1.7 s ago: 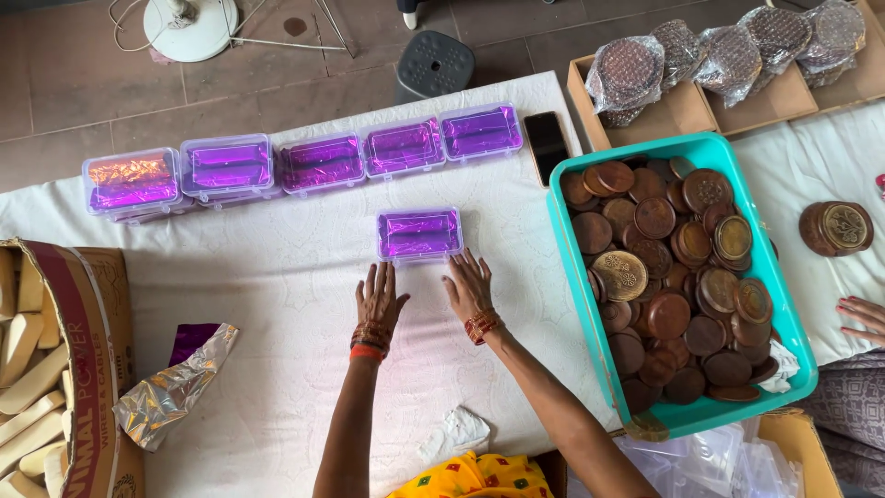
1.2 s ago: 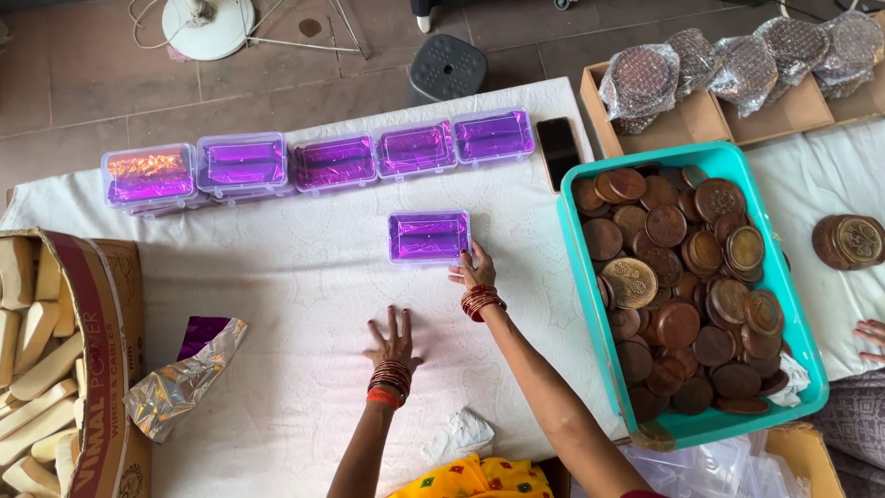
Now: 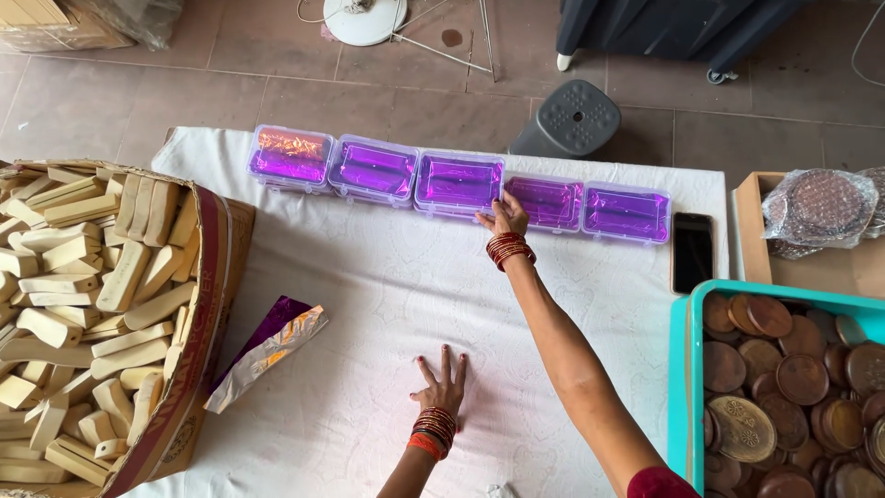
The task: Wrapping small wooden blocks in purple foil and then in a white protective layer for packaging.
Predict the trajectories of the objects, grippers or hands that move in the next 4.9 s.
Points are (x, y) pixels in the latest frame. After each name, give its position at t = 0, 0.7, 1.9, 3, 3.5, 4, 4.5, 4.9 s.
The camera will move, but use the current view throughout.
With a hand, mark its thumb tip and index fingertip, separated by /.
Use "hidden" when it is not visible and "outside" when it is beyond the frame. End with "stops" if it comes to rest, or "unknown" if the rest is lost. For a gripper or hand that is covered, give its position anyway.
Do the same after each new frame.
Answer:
white cloth: (502, 491) (502, 491) (566, 457) (574, 448) (568, 449) (559, 453) (532, 445) (517, 434)
small wooden block: hidden hidden hidden hidden hidden hidden (264, 410) (413, 377)
small wooden block: hidden hidden hidden hidden hidden hidden (277, 461) (406, 422)
left hand: (457, 431)/(462, 353) (453, 431)/(462, 352) outside (145, 403)/(74, 404) (142, 414)/(111, 396) (127, 408)/(107, 403) (274, 403)/(274, 395) (409, 376)/(396, 361)
right hand: (495, 199)/(497, 188) (483, 297)/(489, 281) (560, 460)/(557, 445) (566, 450)/(568, 436) (560, 449)/(560, 437) (579, 455)/(569, 442) (564, 457)/(548, 441) (605, 440)/(577, 414)

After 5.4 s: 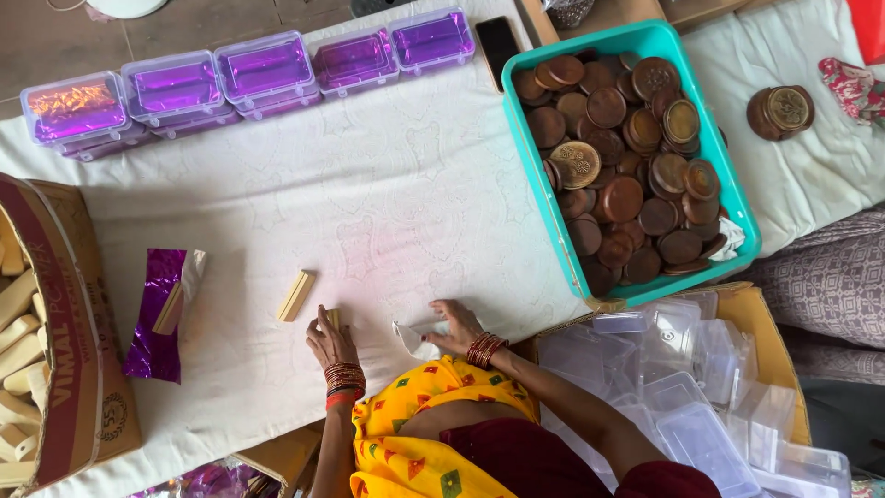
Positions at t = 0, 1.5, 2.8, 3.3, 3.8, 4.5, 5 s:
white cloth: (419, 338) (411, 322) (372, 314) (367, 313) (353, 334) (357, 309) (267, 462)
small wooden block: (333, 322) (376, 323) (385, 278) (383, 284) (382, 290) (374, 296) (369, 300)
left hand: (348, 327)/(318, 306) (395, 328)/(397, 291) (370, 285)/(387, 274) (375, 293)/(395, 278) (375, 295)/(392, 283) (360, 294)/(378, 278) (349, 282)/(373, 282)
right hand: (422, 334)/(434, 300) (427, 313)/(407, 314) (375, 338)/(382, 289) (369, 345)/(369, 294) (363, 366)/(353, 315) (358, 322)/(366, 274) (286, 412)/(271, 373)

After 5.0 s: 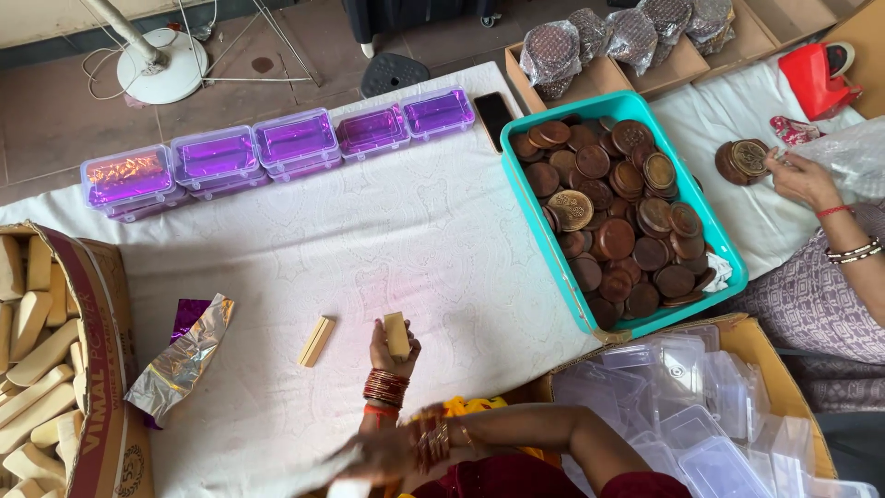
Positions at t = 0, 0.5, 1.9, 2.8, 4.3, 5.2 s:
white cloth: (325, 479) hidden (402, 440) (576, 340) (404, 332) (421, 317)
small wooden block: (397, 336) (410, 335) (400, 324) (442, 330) (395, 298) (402, 315)
left hand: (377, 320)/(399, 319) (402, 318)/(412, 317) (393, 306)/(404, 306) (435, 310)/(454, 304) (383, 307)/(387, 287) (389, 306)/(396, 287)

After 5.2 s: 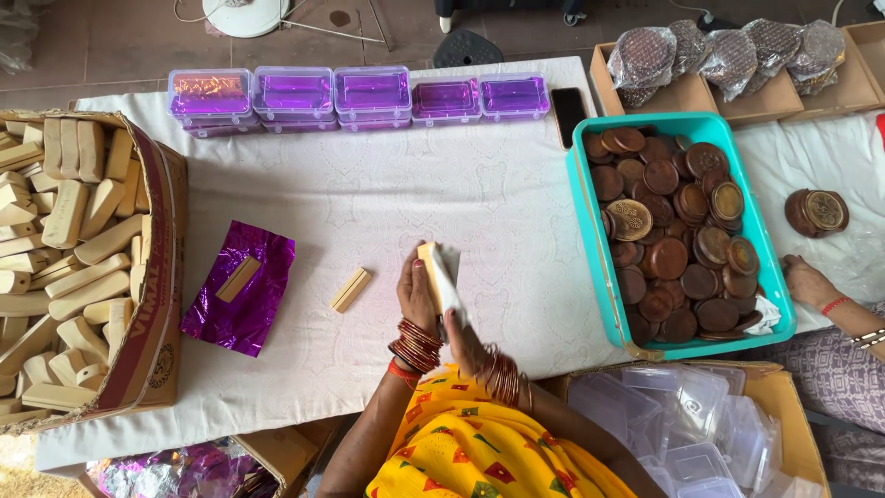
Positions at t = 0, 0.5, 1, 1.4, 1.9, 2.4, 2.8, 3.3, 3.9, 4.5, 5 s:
white cloth: (447, 282) (428, 301) (427, 306) (420, 302) (443, 304) (438, 298) (455, 270) (464, 286) (456, 292) (475, 256) (472, 247)
small wooden block: (430, 275) (427, 259) (428, 260) (420, 258) (425, 266) (420, 260) (443, 287) (450, 284) (441, 259) (467, 297) (469, 293)
left hand: (420, 263)/(429, 248) (422, 275)/(421, 250) (422, 273)/(423, 252) (416, 271)/(417, 250) (424, 273)/(422, 253) (419, 270)/(418, 248) (436, 276)/(437, 257) (445, 276)/(444, 252) (436, 270)/(434, 244) (455, 283)/(455, 260) (455, 279)/(455, 257)
right hand: (451, 308)/(451, 279) (433, 324)/(439, 279) (435, 330)/(438, 280) (427, 323)/(435, 276) (443, 337)/(438, 328) (442, 340)/(440, 320) (458, 313)/(457, 294) (476, 308)/(468, 278) (469, 310)/(463, 275) (485, 283)/(483, 250) (482, 275)/(481, 242)

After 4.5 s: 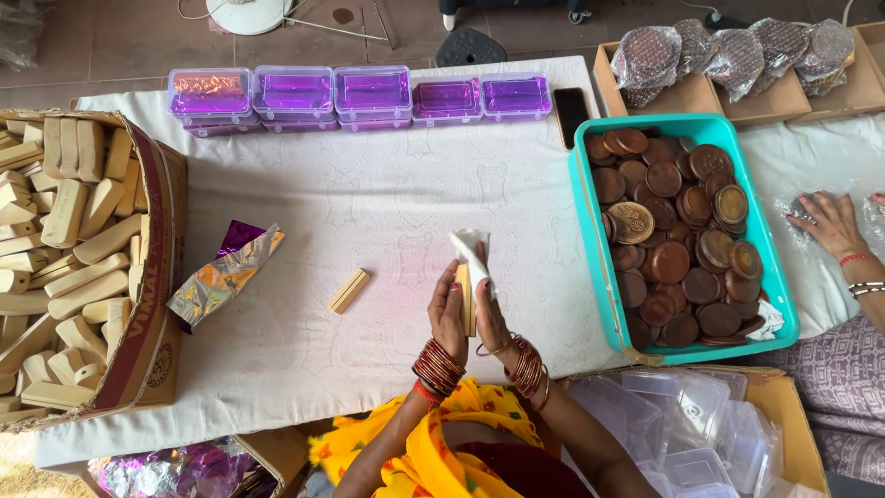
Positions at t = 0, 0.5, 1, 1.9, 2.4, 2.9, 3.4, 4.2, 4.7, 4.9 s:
white cloth: (473, 259) (470, 250) (468, 248) (451, 286) (461, 303) (456, 289) (450, 280) (436, 309) (433, 302) (461, 254)
small wooden block: (465, 299) (467, 295) (462, 296) (431, 275) (442, 284) (441, 276) (437, 274) (433, 271) (436, 268) (457, 302)
left hand: (453, 285)/(453, 262) (453, 281)/(454, 259) (447, 284)/(447, 261) (436, 277)/(424, 253) (445, 283)/(429, 257) (440, 286)/(433, 263) (436, 285)/(442, 266) (431, 283)/(433, 267) (434, 280)/(440, 268) (444, 285)/(457, 269)
right hand: (482, 286)/(481, 252) (480, 278)/(480, 244) (476, 280)/(473, 249) (462, 317)/(458, 301) (472, 330)/(460, 308) (472, 311)/(459, 286) (455, 317)/(455, 270) (464, 296)/(471, 251) (444, 337)/(439, 284) (457, 292)/(462, 245)

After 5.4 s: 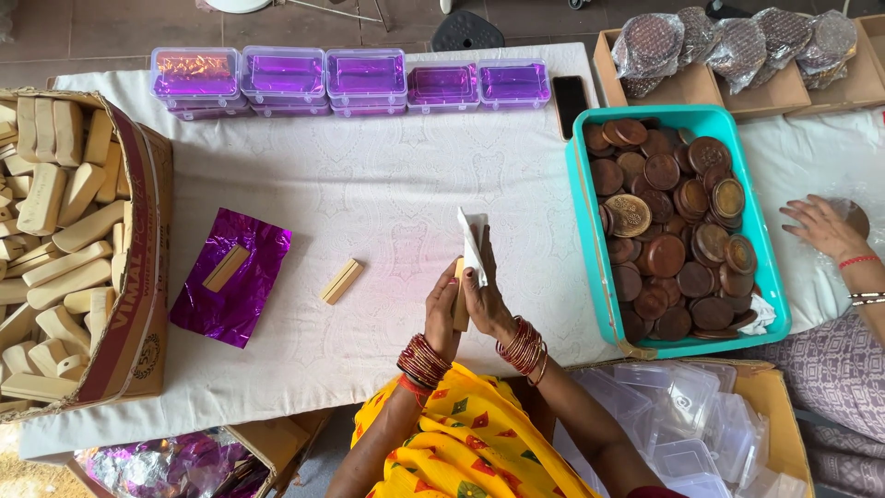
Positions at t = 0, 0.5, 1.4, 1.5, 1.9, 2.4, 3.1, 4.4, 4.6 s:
white cloth: (472, 243) (464, 250) (451, 259) (465, 245) (456, 277) (448, 276) (463, 252) (439, 299) (465, 255)
small wooden block: (460, 293) (456, 299) (445, 291) (454, 295) (437, 288) (431, 279) (452, 295) (428, 265) (456, 294)
left hand: (449, 281)/(460, 262) (442, 281)/(456, 266) (423, 276)/(439, 262) (442, 278)/(448, 262) (427, 278)/(438, 279) (426, 275)/(438, 269) (440, 280)/(443, 256) (420, 276)/(430, 263) (446, 279)/(450, 266)
right hand: (464, 282)/(473, 237) (456, 289)/(466, 240) (447, 300)/(453, 253) (459, 280)/(464, 258) (466, 305)/(452, 310) (456, 307)/(447, 293) (456, 286)/(470, 240) (442, 329)/(441, 289) (469, 291)/(464, 274)

